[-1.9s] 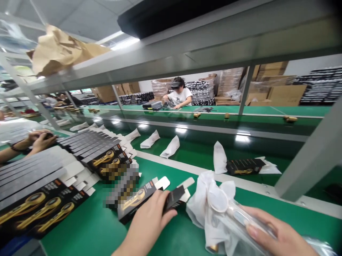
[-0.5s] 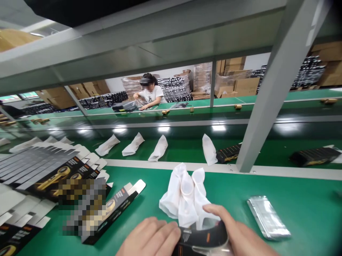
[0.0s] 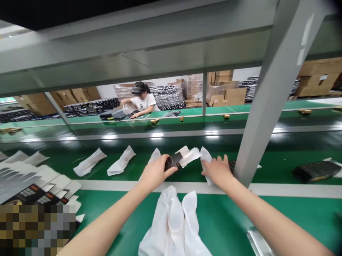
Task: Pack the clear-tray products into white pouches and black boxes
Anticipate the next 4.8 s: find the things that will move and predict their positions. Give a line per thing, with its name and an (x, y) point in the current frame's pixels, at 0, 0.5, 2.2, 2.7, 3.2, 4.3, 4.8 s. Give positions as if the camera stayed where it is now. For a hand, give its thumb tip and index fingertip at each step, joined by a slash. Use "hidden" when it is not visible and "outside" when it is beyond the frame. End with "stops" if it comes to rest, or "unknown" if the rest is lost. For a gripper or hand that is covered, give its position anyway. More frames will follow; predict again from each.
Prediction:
black product box: (174, 161) (265, 224) stops
white-pouched product with clear tray: (191, 156) hidden (288, 196) stops
product in white pouch: (206, 164) (194, 159) hidden hidden outside outside outside
left hand: (176, 169)/(170, 161) (193, 164)/(201, 174) unknown
right hand: (203, 168)/(204, 162) (205, 179)/(198, 174) unknown

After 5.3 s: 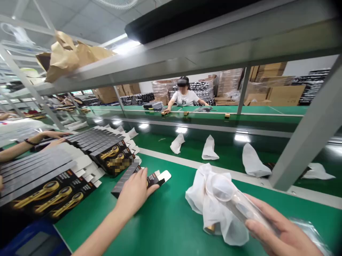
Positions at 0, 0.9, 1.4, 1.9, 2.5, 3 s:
black product box: (150, 182) (166, 227) outside (178, 176) (174, 142) (173, 146)
product in white pouch: (235, 203) (204, 226) outside (193, 176) (185, 142) (190, 142)
product in white pouch: (253, 161) (253, 161) (253, 161) (253, 161) (286, 155) (253, 149)
product in white pouch: (209, 148) (209, 148) (209, 148) (209, 148) (209, 148) (213, 132)
product in white pouch: (177, 144) (177, 144) (177, 144) (177, 144) (177, 144) (195, 134)
left hand: (160, 187)/(153, 175) (179, 248)/(168, 215) outside/(187, 242) unknown
right hand: (247, 216)/(237, 198) (211, 231)/(204, 224) outside (233, 208)/(219, 182) (260, 156)/(268, 151) (240, 154)/(244, 152)

